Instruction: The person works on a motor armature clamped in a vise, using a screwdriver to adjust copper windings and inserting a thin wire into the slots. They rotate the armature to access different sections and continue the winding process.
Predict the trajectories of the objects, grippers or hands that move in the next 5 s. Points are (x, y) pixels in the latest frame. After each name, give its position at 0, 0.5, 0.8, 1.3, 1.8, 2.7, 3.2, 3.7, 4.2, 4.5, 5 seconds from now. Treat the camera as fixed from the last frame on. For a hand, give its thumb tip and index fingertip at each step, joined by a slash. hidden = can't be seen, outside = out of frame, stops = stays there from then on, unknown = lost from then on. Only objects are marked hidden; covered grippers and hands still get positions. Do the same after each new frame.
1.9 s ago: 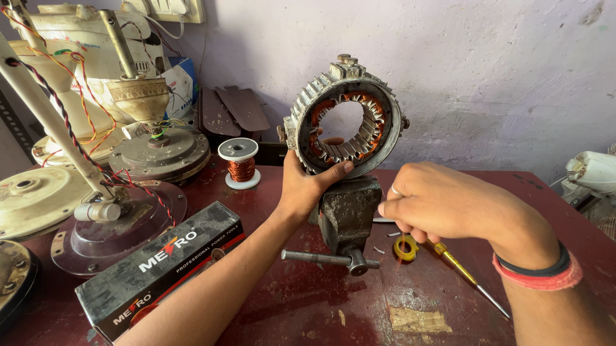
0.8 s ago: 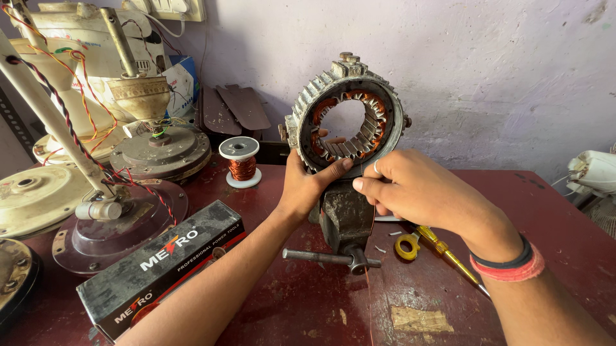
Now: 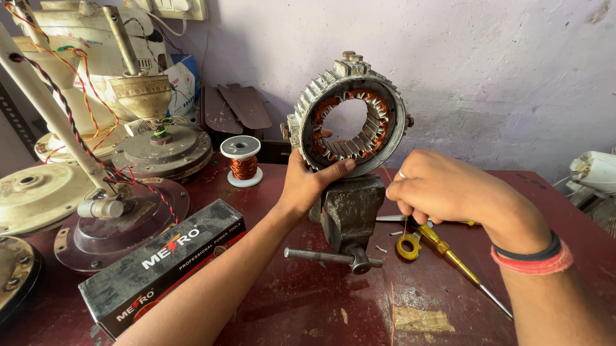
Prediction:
ribbed metal motor stator with copper windings: (348, 119) (349, 119) (349, 119) (349, 120) (350, 120) (348, 119) (349, 119) (347, 117) (350, 116) (355, 111) (362, 117)
thin copper wire strand: (403, 226) (392, 225) (378, 199) (404, 204) (399, 206) (397, 213) (406, 227) (405, 231) (376, 206) (376, 206) hidden
left hand: (352, 164)/(332, 138) (351, 166)/(330, 131) (351, 164)/(332, 134) (350, 165)/(333, 137) (350, 170)/(329, 127) (347, 174)/(343, 139) (348, 173)/(344, 143) (351, 162)/(325, 130) (353, 164)/(330, 137) (360, 158)/(346, 135) (366, 157)/(351, 130)
right hand: (386, 190)/(410, 214) (375, 193)/(404, 213) (373, 171)/(371, 178) (387, 154)/(389, 165) (388, 159)/(394, 169) (383, 166)/(390, 171) (381, 178)/(406, 193) (385, 191)/(411, 201) (403, 131)/(431, 106) (380, 135)/(397, 78) (383, 139)/(379, 114)

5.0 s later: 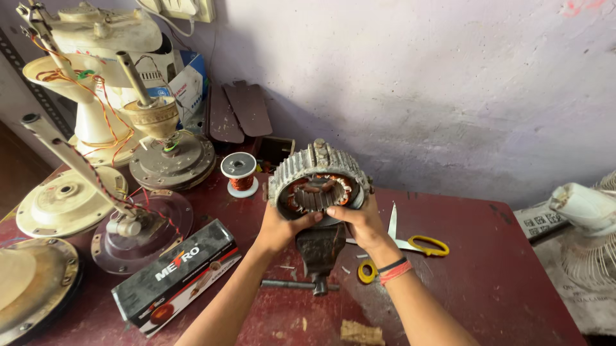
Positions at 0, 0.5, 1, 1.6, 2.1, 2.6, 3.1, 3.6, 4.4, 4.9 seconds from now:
thin copper wire strand: hidden hidden hidden hidden hidden hidden hidden (332, 221) (342, 251) (337, 262)
right hand: (331, 210)/(332, 182) (331, 213)/(327, 185) (331, 209)/(329, 182) (329, 212)/(329, 197) (324, 215)/(326, 191) (325, 213)/(328, 187) (327, 208)/(334, 183) (334, 222)/(344, 221) (346, 264)/(346, 268) outside

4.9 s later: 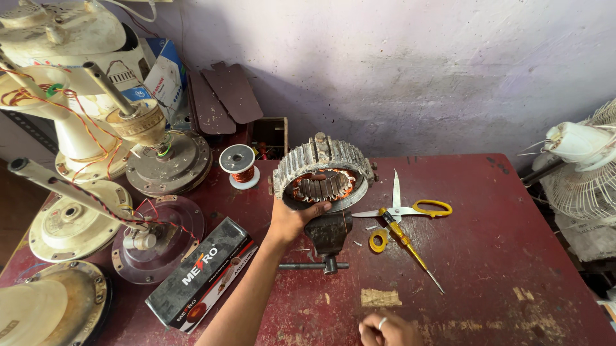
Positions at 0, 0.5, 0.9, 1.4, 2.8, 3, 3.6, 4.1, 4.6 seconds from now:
thin copper wire strand: (346, 240) (337, 227) stops
left hand: (332, 207)/(321, 181) (331, 205)/(320, 180) (329, 203)/(318, 178) (328, 203)/(318, 179) (301, 213)/(293, 205) (333, 225)/(327, 193) (338, 226)/(332, 190) (303, 203)/(255, 177) (323, 202)/(316, 182)
right hand: (365, 326)/(365, 329) (364, 230)/(397, 188) (332, 201)/(326, 169) (336, 197)/(332, 172) (336, 204)/(332, 180) (337, 205)/(334, 184) (339, 206)/(330, 177) (332, 204)/(329, 179) (336, 200)/(333, 181)

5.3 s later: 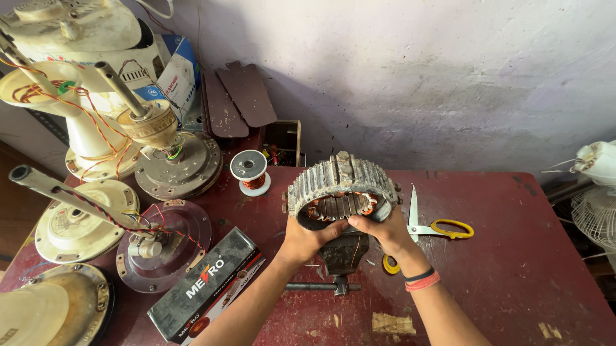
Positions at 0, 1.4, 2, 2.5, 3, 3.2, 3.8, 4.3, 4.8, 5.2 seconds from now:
thin copper wire strand: (355, 250) (362, 254) (357, 237) (364, 239) (361, 249) (360, 247) (356, 239) stops
right hand: (354, 219)/(352, 193) outside (354, 243)/(369, 230) (364, 239)/(365, 234) (371, 314)/(368, 311) (372, 324)/(382, 299) (351, 227)/(356, 176) (358, 223)/(358, 199) (356, 224)/(355, 209) (356, 224)/(355, 205)

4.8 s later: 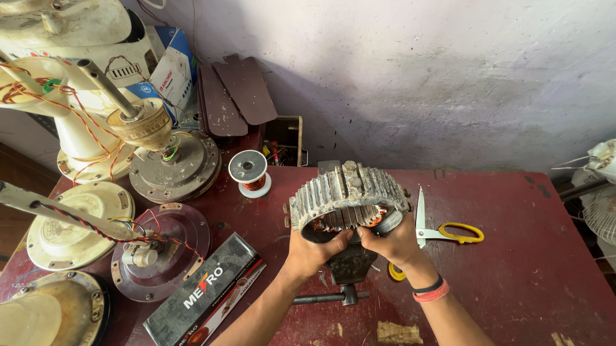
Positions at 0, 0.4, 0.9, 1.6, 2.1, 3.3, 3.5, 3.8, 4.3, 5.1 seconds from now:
thin copper wire strand: (364, 250) (364, 250) (364, 250) (374, 247) (377, 257) (361, 264) (363, 263) (363, 268) (367, 297) (370, 267)
left hand: (351, 237)/(346, 219) (355, 237)/(347, 217) (356, 237)/(347, 214) (360, 239)/(347, 209) (360, 245)/(347, 213) (351, 288)/(356, 264) (360, 288)/(373, 260) (354, 288)/(373, 261) (365, 305)/(364, 287) (362, 270)/(362, 262)
right hand: (363, 232)/(362, 216) (364, 232)/(362, 212) (359, 231)/(361, 200) (374, 251)/(392, 238) (380, 272)/(382, 277) (352, 314)/(367, 289) (358, 319)/(364, 300) (363, 324)/(360, 311) (373, 321)/(371, 307) (391, 329)/(385, 326)

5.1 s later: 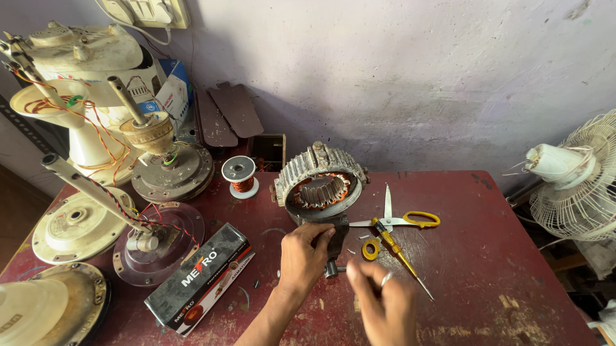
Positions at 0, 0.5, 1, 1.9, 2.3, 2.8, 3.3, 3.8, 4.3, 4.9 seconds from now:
thin copper wire strand: (338, 229) (333, 206) (334, 218) (335, 223) (332, 232) (341, 215) (324, 216) (327, 204) (334, 214) (330, 209)
left hand: (331, 230)/(331, 225) (330, 218)/(326, 212) (324, 240)/(311, 213) (324, 221)/(325, 226) (324, 220)/(327, 230) (322, 218)/(323, 230) (321, 207)/(321, 217) (318, 210)/(310, 205) (333, 222)/(331, 226) (330, 213)/(333, 220)
right hand: (355, 273)/(351, 275) (335, 192)/(337, 191) (338, 218)/(339, 214) (356, 233)/(343, 244) (340, 310)/(333, 326) (369, 214)/(354, 224) (327, 226)/(332, 222) (333, 200)/(336, 201) (338, 205)/(336, 203) (332, 202)/(331, 200)

